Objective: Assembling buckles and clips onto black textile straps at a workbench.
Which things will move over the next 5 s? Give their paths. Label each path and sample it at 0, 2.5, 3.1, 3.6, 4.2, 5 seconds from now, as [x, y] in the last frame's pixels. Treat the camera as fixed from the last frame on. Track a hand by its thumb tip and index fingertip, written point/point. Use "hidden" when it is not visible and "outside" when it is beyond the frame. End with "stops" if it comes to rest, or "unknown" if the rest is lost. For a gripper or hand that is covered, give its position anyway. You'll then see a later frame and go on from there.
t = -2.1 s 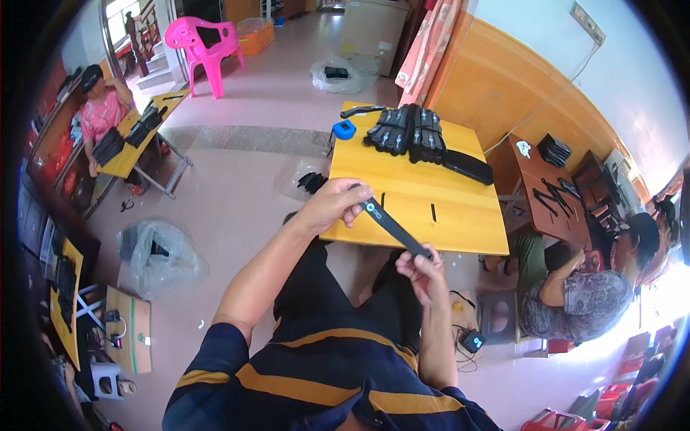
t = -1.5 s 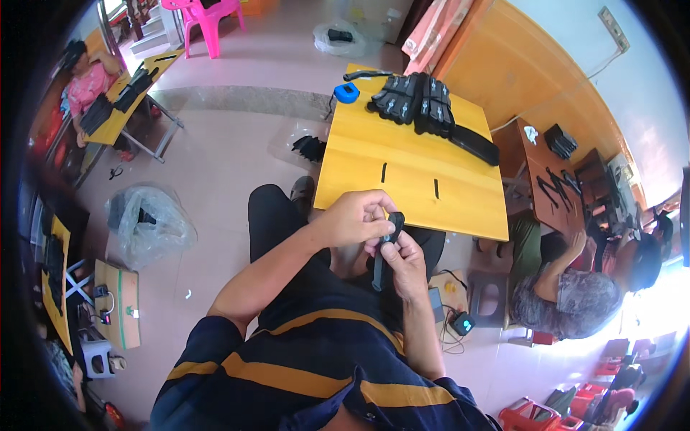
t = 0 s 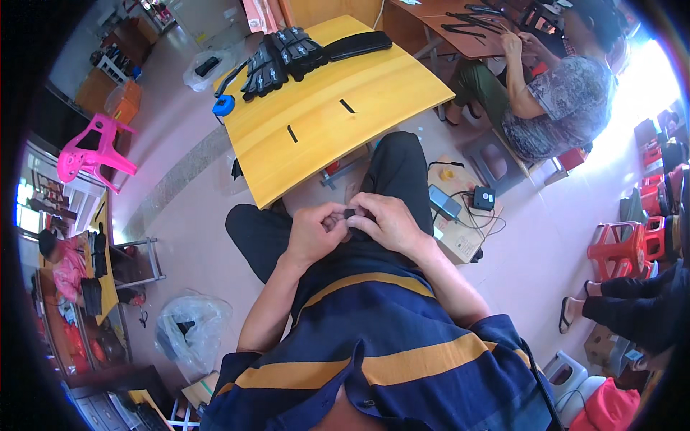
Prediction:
stack of black straps with white logo: [349, 214] [342, 217] [336, 222] [334, 220] [336, 219] [338, 205]
left hand: [345, 221]/[346, 210] [337, 222]/[337, 214] [342, 221]/[343, 209] [339, 220]/[339, 208] [342, 219]/[343, 206] [343, 202]/[342, 191]
right hand: [354, 221]/[356, 208] [346, 225]/[346, 208] [409, 158]/[412, 147] [395, 165]/[400, 154] [408, 161]/[413, 153] [389, 170]/[391, 174]

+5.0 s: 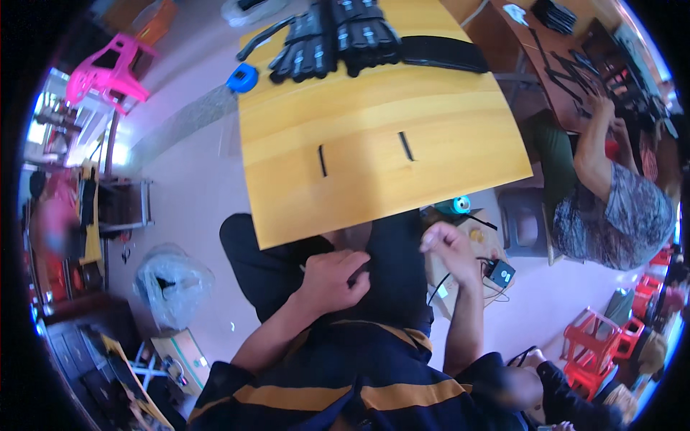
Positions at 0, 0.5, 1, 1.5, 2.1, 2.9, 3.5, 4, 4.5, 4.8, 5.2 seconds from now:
stack of black straps with white logo: [356, 276] [361, 270] [363, 270] [362, 273] [365, 275] [368, 277] [370, 280] [364, 283] [368, 281] [368, 278] [363, 276]
left hand: [363, 273]/[365, 261] [356, 279]/[355, 271] [355, 276]/[360, 263] [356, 279]/[360, 269] [356, 281]/[362, 269] [357, 282]/[362, 270] [361, 281]/[366, 269] [357, 287]/[364, 277] [360, 284]/[366, 273] [362, 284]/[365, 272] [354, 277]/[349, 281]
right hand: [425, 236]/[425, 239] [367, 272]/[374, 274] [365, 274]/[375, 274] [366, 278]/[375, 276] [365, 279]/[378, 278] [366, 283]/[379, 285] [373, 280]/[378, 286] [368, 284]/[375, 288] [371, 281]/[378, 289] [371, 279]/[378, 286] [367, 277]/[373, 284]

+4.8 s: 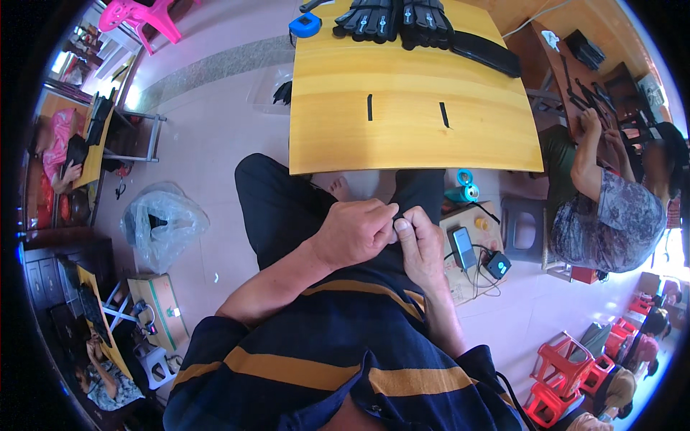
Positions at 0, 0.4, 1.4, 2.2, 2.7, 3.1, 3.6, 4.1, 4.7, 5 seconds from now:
stack of black straps with white logo: [396, 218] [392, 215] [388, 218] [398, 213] [427, 224] [363, 233] [378, 222] [367, 219] [357, 229] [356, 211]
black strap with buckle: hidden hidden hidden [361, 197] [145, 158] [338, 22] [351, 57] [340, 54] stops
left hand: [389, 223]/[395, 210] [382, 214]/[378, 216] [383, 219]/[380, 220] [344, 186]/[344, 200] [146, 148]/[153, 159] [319, 25]/[320, 42] [305, 56]/[306, 70] [297, 57]/[297, 74] [299, 76]/[289, 89] [347, 167]/[337, 166]
right hand: [398, 219]/[402, 229] [394, 217]/[398, 226] [396, 221]/[398, 227] [430, 217]/[423, 226] [483, 223]/[470, 227] [401, 223]/[397, 234] [412, 215]/[408, 227] [404, 212]/[399, 224] [397, 218]/[394, 230] [395, 208]/[392, 221]

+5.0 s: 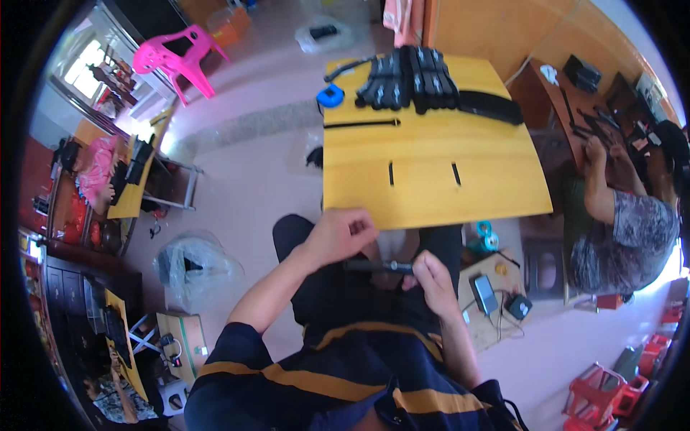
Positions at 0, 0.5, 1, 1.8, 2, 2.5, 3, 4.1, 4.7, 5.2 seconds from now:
stack of black straps with white logo: [382, 266] [402, 277] [410, 282] [405, 277] [404, 270] [402, 272] [410, 270] [393, 285] [439, 262] [395, 290]
black strap with buckle: hidden hidden hidden hidden hidden hidden hidden hidden [294, 149] [505, 111]
left hand: [373, 228]/[365, 228] [397, 279]/[396, 277] [410, 285]/[407, 282] [406, 280]/[400, 280] [404, 276]/[399, 275] [403, 278]/[401, 277] [408, 271]/[403, 271] [385, 287]/[380, 289] [230, 138]/[231, 151] [457, 90]/[454, 100]
right hand: [416, 262]/[413, 274] [408, 274]/[408, 286] [412, 281]/[420, 286] [403, 279]/[414, 283] [402, 273]/[412, 279] [401, 274]/[412, 280] [410, 269]/[419, 277] [403, 283]/[404, 293] [479, 283]/[467, 287] [420, 289]/[416, 300]

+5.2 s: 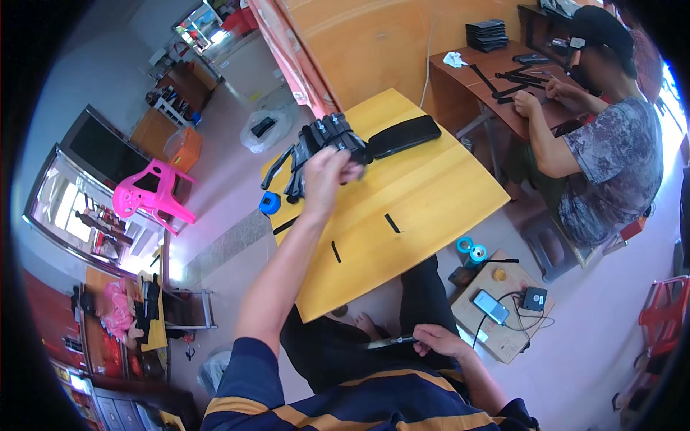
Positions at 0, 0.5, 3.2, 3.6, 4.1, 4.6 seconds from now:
stack of black straps with white logo: [392, 342] [398, 335] [376, 339] [374, 339] [375, 333] [378, 332]
black strap with buckle: [358, 165] [382, 172] [388, 170] stops
left hand: [343, 151]/[345, 162] [351, 173]/[352, 182] [374, 345]/[366, 347] [373, 344]/[361, 349] [372, 337]/[369, 341] [372, 337]/[366, 342]
right hand: [416, 332]/[417, 342] [422, 326]/[422, 338] [378, 345]/[375, 335] [378, 342]/[372, 336] [376, 336]/[372, 329] [377, 335]/[374, 330]

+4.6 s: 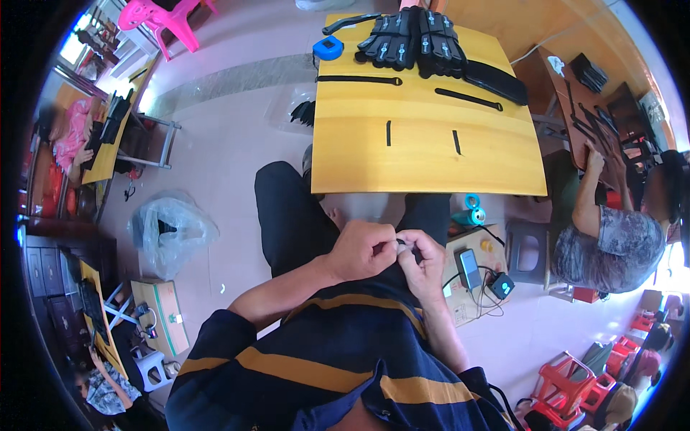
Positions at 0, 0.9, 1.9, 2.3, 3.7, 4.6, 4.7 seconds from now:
stack of black straps with white logo: [402, 244] [399, 234] [448, 248] [452, 262] [390, 258] [395, 232] [401, 234]
black strap with buckle: hidden hidden [396, 219] [212, 112] [359, 96] [364, 94] [364, 94]
left hand: [394, 246]/[384, 248] [385, 234]/[379, 244] [345, 189]/[335, 211] [168, 101]/[178, 124] [322, 94]/[310, 105] [388, 243]/[387, 230] [394, 247]/[392, 237]
right hand: [397, 246]/[398, 238] [406, 234]/[401, 229] [482, 255]/[476, 252] [482, 271]/[478, 268] [432, 251]/[426, 248] [410, 232]/[405, 224] [409, 236]/[407, 225]

